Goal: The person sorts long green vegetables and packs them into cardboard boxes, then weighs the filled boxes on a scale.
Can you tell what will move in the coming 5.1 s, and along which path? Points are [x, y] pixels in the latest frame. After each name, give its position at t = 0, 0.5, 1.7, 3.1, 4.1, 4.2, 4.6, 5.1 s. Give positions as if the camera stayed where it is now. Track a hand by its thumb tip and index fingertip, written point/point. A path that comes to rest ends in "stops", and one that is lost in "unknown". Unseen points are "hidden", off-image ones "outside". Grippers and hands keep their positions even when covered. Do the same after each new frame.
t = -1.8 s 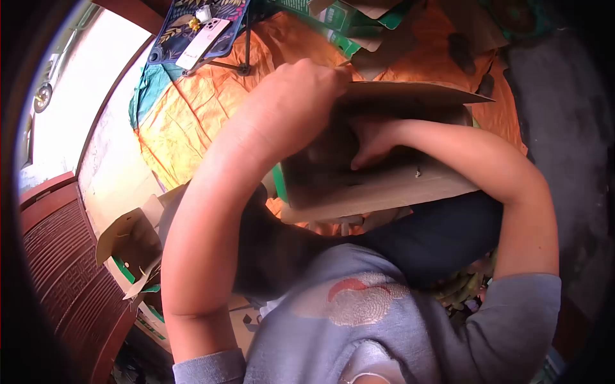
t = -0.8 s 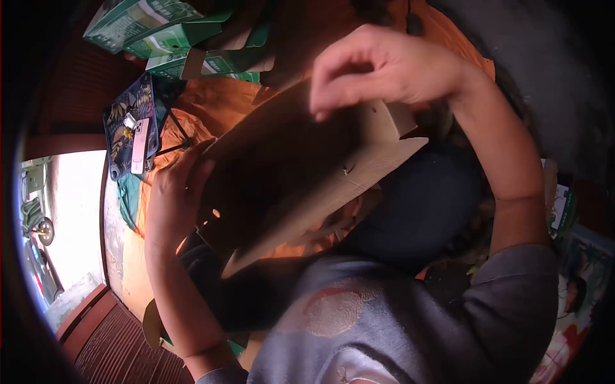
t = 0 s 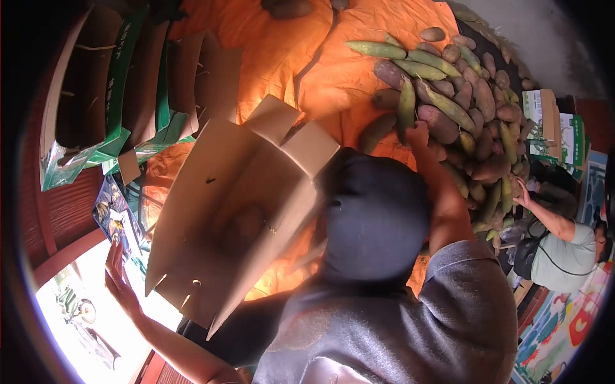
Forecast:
open cardboard box: [235, 216] [235, 216] [235, 216] [243, 230] [228, 215] stops
slender green vegetable: [406, 108] [404, 116] hidden hidden hidden hidden [233, 219] [233, 219]
short brown tuber: hidden hidden hidden hidden [430, 148] [430, 148] [427, 145] [399, 159]
left hand: [105, 266]/[111, 243] [103, 269]/[107, 250] [111, 281]/[115, 259] [155, 271]/[153, 264] [106, 277]/[94, 263] [109, 277]/[98, 263] [125, 288]/[118, 276] [126, 282]/[121, 271]
right hand: [410, 127]/[416, 121] [398, 94]/[405, 79] [417, 153]/[418, 150] [231, 232]/[218, 216] [433, 200]/[431, 195] [433, 195]/[433, 187] [439, 154]/[449, 142] [394, 175]/[415, 166]

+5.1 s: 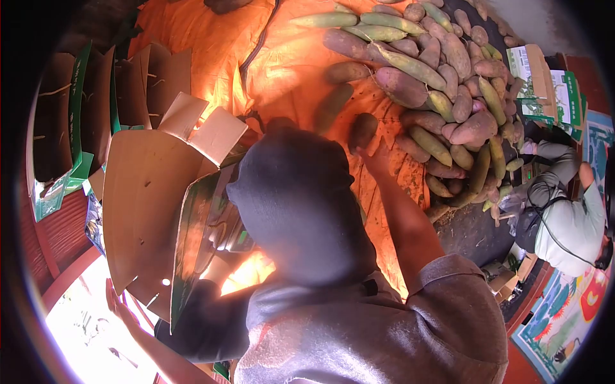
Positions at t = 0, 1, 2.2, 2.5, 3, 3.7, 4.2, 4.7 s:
open cardboard box: [171, 216] [171, 216] [182, 235] [182, 235] [182, 229] [173, 215] stops
short brown tuber: [362, 132] [348, 120] [186, 208] [202, 177] hidden hidden hidden hidden
left hand: [110, 288]/[106, 279] [112, 293]/[109, 285] [110, 257]/[110, 251] [111, 259]/[110, 253] [110, 257]/[108, 250] [85, 264]/[93, 246] [81, 268]/[87, 252] [85, 274]/[88, 261]
right hand: [358, 149]/[383, 137] [334, 131]/[352, 135] [186, 222]/[180, 192] [204, 192]/[200, 167] [84, 181]/[75, 163] [348, 171]/[353, 174] [355, 122]/[354, 110] [342, 125]/[334, 112]

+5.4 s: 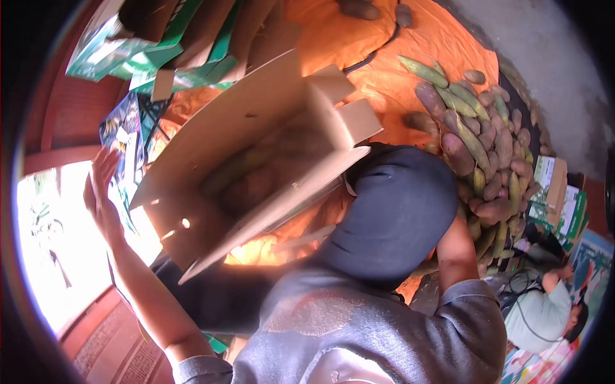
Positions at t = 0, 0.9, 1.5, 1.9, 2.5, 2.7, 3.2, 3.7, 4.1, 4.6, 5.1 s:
thick green vegetable: hidden [262, 162] [291, 164] stops
long green vegetable with root tail: [473, 146] [473, 146] [473, 146] [473, 146] [473, 146] [473, 146] [476, 149] [487, 143] [477, 46] [341, 94] [270, 135]
left hand: [92, 166]/[105, 149] [141, 184]/[145, 174] [140, 187]/[142, 172] [125, 171]/[132, 153] [98, 159]/[108, 141] [95, 168]/[94, 150] [95, 171]/[93, 157] [99, 165]/[100, 144] [136, 165]/[137, 145] [146, 176]/[148, 161] [146, 178]/[147, 164]
right hand: [418, 162]/[421, 155] [250, 190]/[245, 159] [222, 75]/[248, 72] [443, 161]/[439, 166] [435, 168]/[437, 165] [455, 146]/[461, 138] [454, 129]/[460, 124] [495, 128]/[499, 127] [567, 43]/[545, 19] [207, 171]/[206, 164] [345, 47]/[313, 29]

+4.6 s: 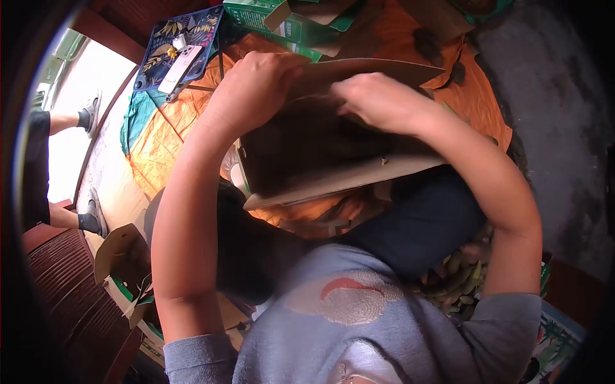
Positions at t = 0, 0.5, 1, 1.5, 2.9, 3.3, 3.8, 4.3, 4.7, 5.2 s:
long green vegetable with root tail: [433, 112] [345, 114] [345, 114] [345, 114] [345, 114] [345, 114] [345, 114] [345, 114] [345, 114] hidden
yellow-green vegetable: [450, 243] [450, 243] [450, 243] [450, 243] hidden [513, 181] [335, 120] [357, 129] stops
left hand: [295, 69]/[302, 59] [300, 70]/[304, 60] [233, 23]/[248, 6] [204, 28]/[210, 16] [167, 54]/[171, 43] [271, 33]/[283, 21] [285, 62]/[283, 57] [279, 69]/[285, 60] [272, 55]/[279, 44] [265, 33]/[268, 30]
right hand: [346, 107]/[344, 101] [496, 95]/[487, 77] [422, 223]/[421, 222] [390, 233]/[391, 232] [429, 235]/[444, 232] [514, 184]/[526, 179] [358, 133]/[349, 103] [432, 95]/[425, 74] [482, 195]/[478, 190] [410, 245]/[408, 244]

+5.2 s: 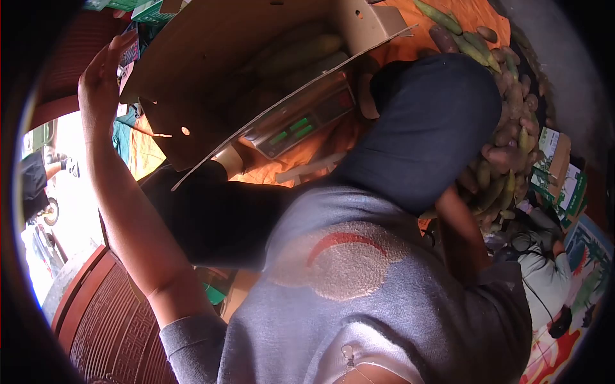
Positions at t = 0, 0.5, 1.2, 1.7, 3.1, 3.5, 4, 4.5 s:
oval brown tuber: hidden hidden hidden hidden [279, 52] [252, 112] stops
left hand: [116, 42]/[127, 33] [106, 63]/[114, 34] [86, 99]/[89, 84] [82, 119]/[83, 106] [145, 56]/[148, 47] [144, 58]/[149, 48] [102, 55]/[120, 42] [85, 63]/[107, 47]
right hand: [422, 163]/[421, 162] [414, 165]/[413, 165] [446, 144]/[451, 133] [446, 139]/[455, 127] [262, 64]/[229, 39] [209, 67]/[184, 48] [484, 55]/[480, 48] [424, 126]/[421, 122]

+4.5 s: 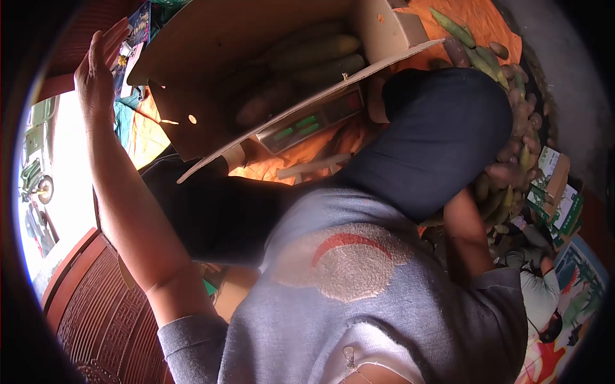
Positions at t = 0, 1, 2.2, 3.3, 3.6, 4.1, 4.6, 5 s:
long pinkish-brown tuber: hidden hidden hidden [524, 54] [335, 8] hidden hidden hidden
left hand: [95, 35]/[121, 21] [99, 34]/[113, 28] [82, 121]/[81, 113] [140, 19]/[151, 4] [168, 13]/[166, 24] [167, 23]/[164, 33] [128, 20]/[145, 19] [124, 19]/[141, 17]
right hand: [430, 135]/[428, 131] [425, 149]/[424, 145] [499, 149]/[514, 152] [550, 78]/[533, 61] outside [270, 16]/[251, 7] [473, 22]/[464, 12] [475, 38]/[475, 42]

